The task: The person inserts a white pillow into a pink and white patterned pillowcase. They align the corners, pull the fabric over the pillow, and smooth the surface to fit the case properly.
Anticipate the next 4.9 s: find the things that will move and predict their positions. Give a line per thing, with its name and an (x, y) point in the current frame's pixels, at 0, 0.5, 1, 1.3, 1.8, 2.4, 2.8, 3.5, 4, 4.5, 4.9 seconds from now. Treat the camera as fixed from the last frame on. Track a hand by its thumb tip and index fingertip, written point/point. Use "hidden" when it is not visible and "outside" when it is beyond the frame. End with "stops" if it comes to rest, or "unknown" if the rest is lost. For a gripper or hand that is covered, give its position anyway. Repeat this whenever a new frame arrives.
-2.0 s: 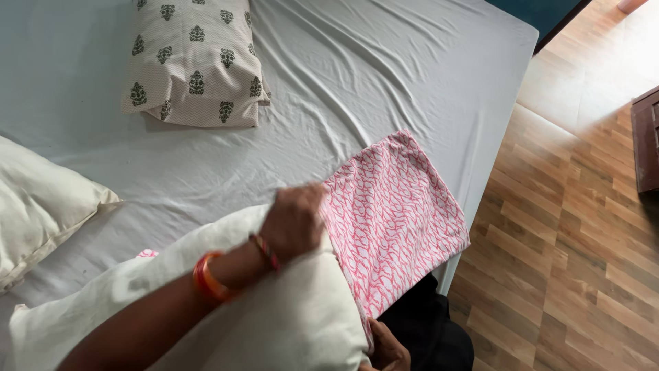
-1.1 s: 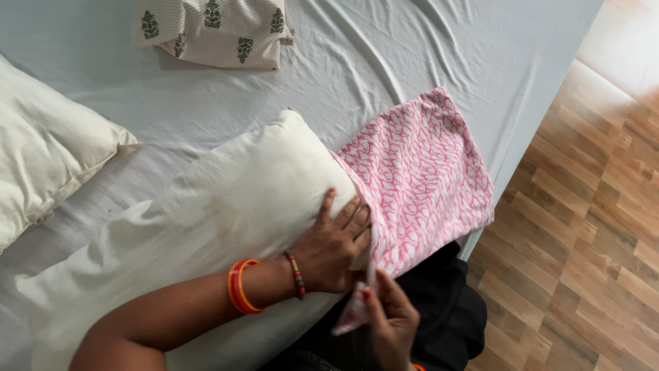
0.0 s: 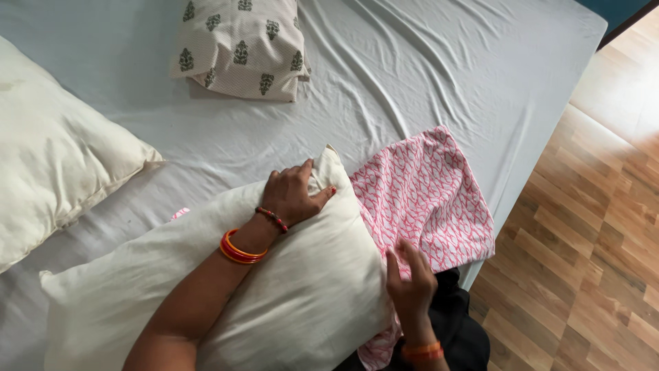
long white pillow: (227, 283) (220, 277) (231, 278) (228, 275) (229, 270) (225, 262) (226, 254) (235, 245) (221, 242) (213, 258) (213, 252)
pink and white patterned pillowcase: (424, 206) (424, 207) (433, 209) (433, 214) (434, 212) (430, 202) (400, 177) (411, 187) (419, 201) (410, 201) (407, 200)
left hand: (330, 193)/(308, 162) (329, 188)/(310, 170) (346, 204)/(340, 160) (357, 231)/(362, 191) (360, 189)/(359, 187) (335, 159)/(333, 155) (272, 125)/(270, 124) (330, 188)/(323, 154) (354, 275)/(366, 229) (362, 286)/(355, 280) (295, 125)/(275, 126)
right hand: (391, 254)/(403, 242) (345, 217)/(353, 199) (374, 190)/(375, 186) (373, 171)/(370, 168) (366, 184)/(371, 178) (375, 201)/(377, 193) (392, 246)/(400, 243) (395, 266)/(416, 246) (358, 278)/(371, 252) (363, 213)/(364, 201) (353, 240)/(363, 217)

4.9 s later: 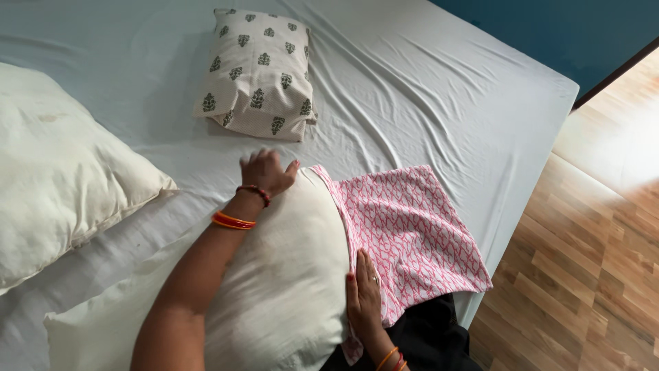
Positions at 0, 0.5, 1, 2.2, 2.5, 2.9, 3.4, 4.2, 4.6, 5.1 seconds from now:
long white pillow: (216, 283) (236, 294) (243, 299) (243, 297) (237, 298) (235, 296) (236, 296) (233, 292) stops
pink and white patterned pillowcase: (404, 237) (425, 239) (429, 241) (428, 235) (428, 240) (429, 237) (428, 238) (424, 243) (422, 253) (420, 250)
left hand: (300, 165)/(282, 165) (356, 228)/(336, 202) (384, 251)/(366, 243) (382, 242)/(377, 234) (383, 251)/(382, 232) (390, 251)/(389, 227) (364, 223)/(357, 224) (350, 215)/(346, 215) stops
right hand: (352, 275)/(362, 253) (379, 241)/(392, 219) (380, 201)/(375, 196) (391, 219)/(391, 211) (384, 220)/(384, 214) (366, 214)/(365, 208) (373, 243)/(381, 232) (391, 305)/(395, 297) (368, 307)/(370, 297) (379, 292)/(385, 269)

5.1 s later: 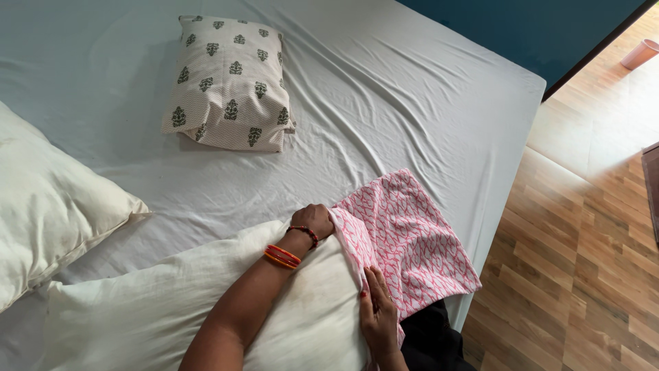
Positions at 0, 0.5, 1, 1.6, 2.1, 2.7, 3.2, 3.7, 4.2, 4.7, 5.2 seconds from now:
long white pillow: (216, 307) (216, 305) (218, 309) (208, 301) (207, 308) (198, 304) (205, 311) (216, 302) (214, 303) (204, 305) (197, 300)
pink and white patterned pillowcase: (402, 247) (401, 249) (402, 248) (394, 247) (389, 248) (384, 242) (386, 244) (386, 240) (381, 240) (383, 242) (387, 239)
left hand: (329, 217)/(324, 219) (327, 219)/(323, 221) (328, 216)/(325, 218) (330, 221)/(322, 221) (342, 361)/(347, 333) (330, 315)/(336, 292) (343, 313)/(341, 299) (343, 308)/(343, 296) (337, 314)/(338, 303) (342, 339)/(340, 327) (345, 355)/(342, 346)
right hand: (366, 294)/(370, 270) (363, 313)/(375, 287) (371, 333)/(374, 322) (346, 358)/(351, 350) (340, 344)/(344, 337) (345, 326)/(360, 327) (335, 340)/(339, 338) (364, 331)/(360, 327) (380, 303)/(373, 304) (389, 314)/(382, 315) (340, 272)/(339, 253)

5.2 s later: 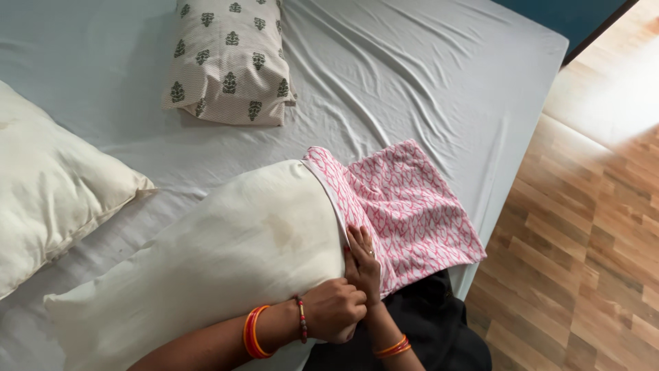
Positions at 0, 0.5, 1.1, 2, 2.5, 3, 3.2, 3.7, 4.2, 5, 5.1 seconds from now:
long white pillow: (211, 273) (224, 275) (228, 290) (239, 289) (238, 284) (230, 278) (231, 274) (233, 271) (224, 265) (227, 261) (227, 261)
pink and white patterned pillowcase: (396, 216) (402, 219) (415, 216) (408, 223) (410, 223) (404, 221) (404, 219) (402, 221) (402, 216) stops
left hand: (352, 327)/(349, 319) (307, 186)/(284, 178) (350, 234)/(329, 197) (348, 231)/(334, 199) (322, 186)/(312, 184) (305, 179)/(294, 178) (311, 178)/(296, 177) (358, 336)/(360, 305) (348, 313)/(352, 293) (349, 269)/(357, 252) (345, 275)/(353, 262)
right hand: (349, 249)/(348, 231) (362, 299)/(359, 281) (365, 225)/(385, 193) (372, 258)/(366, 245) (385, 282)/(390, 273) (366, 313)/(372, 312) (360, 310)/(363, 314) (370, 303)/(365, 310) (354, 310)/(350, 320) (340, 294)/(337, 303) (326, 322)/(326, 336)

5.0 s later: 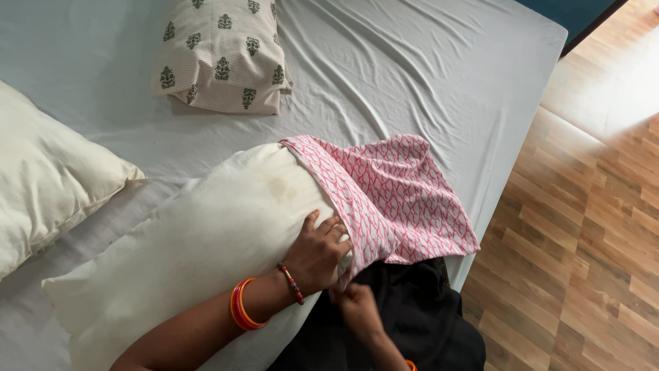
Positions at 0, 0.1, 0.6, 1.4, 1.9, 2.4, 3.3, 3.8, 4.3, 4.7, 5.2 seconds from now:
long white pillow: (211, 258) (212, 258) (206, 257) (210, 263) (224, 288) (230, 288) (229, 280) (234, 270) (239, 267) (241, 269) (229, 266)
pink and white patterned pillowcase: (389, 204) (389, 207) (389, 210) (395, 204) (415, 214) (426, 209) (421, 216) (418, 216) (414, 213) (410, 212) (400, 213)
left hand: (339, 263)/(347, 245) (335, 268)/(343, 255) (338, 292)/(339, 273) (302, 171)/(276, 162) (355, 242)/(335, 207) (381, 268)/(361, 226) (354, 251)/(353, 229) (355, 223)/(339, 196) (351, 204)/(333, 191) (338, 193)/(324, 185) (318, 176)/(307, 175)
right hand: (330, 288)/(328, 297) (317, 316)/(316, 330) (344, 238)/(358, 211) (353, 276)/(360, 257) (382, 207)/(393, 171) (388, 199)/(397, 199) (341, 220)/(339, 216) (370, 209)/(369, 190) (381, 219)/(371, 195) (365, 231)/(360, 206) (386, 288)/(386, 262)

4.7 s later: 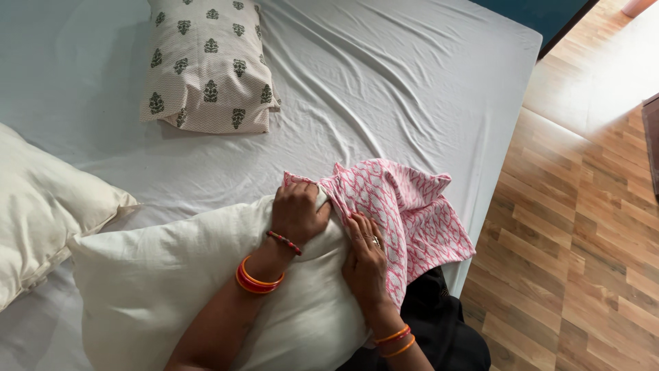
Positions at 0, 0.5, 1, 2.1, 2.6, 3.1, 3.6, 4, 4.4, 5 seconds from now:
long white pillow: (235, 286) (222, 284) (217, 282) (213, 281) (201, 277) (207, 281) (221, 278) (224, 300) (231, 295) (237, 291)
pink and white patterned pillowcase: (399, 218) (390, 219) (378, 208) (381, 215) (377, 209) (378, 215) (380, 208) (386, 210) (398, 210) (396, 215)
left hand: (328, 203)/(314, 196) (308, 188)/(297, 187) (273, 169)/(265, 173) (330, 318)/(345, 276) (340, 312)/(344, 282) (341, 310)/(333, 296) (296, 182)/(267, 166) (337, 253)/(307, 213) (349, 264)/(327, 222) (337, 246)/(326, 232)
right hand: (357, 240)/(351, 216) (381, 296)/(380, 269) (358, 289)/(359, 265) (358, 289)/(369, 267) (349, 252)/(363, 233) (351, 276)/(347, 258) (359, 294)/(360, 278) (370, 234)/(386, 201) (343, 193)/(348, 161) (321, 210)/(312, 207)

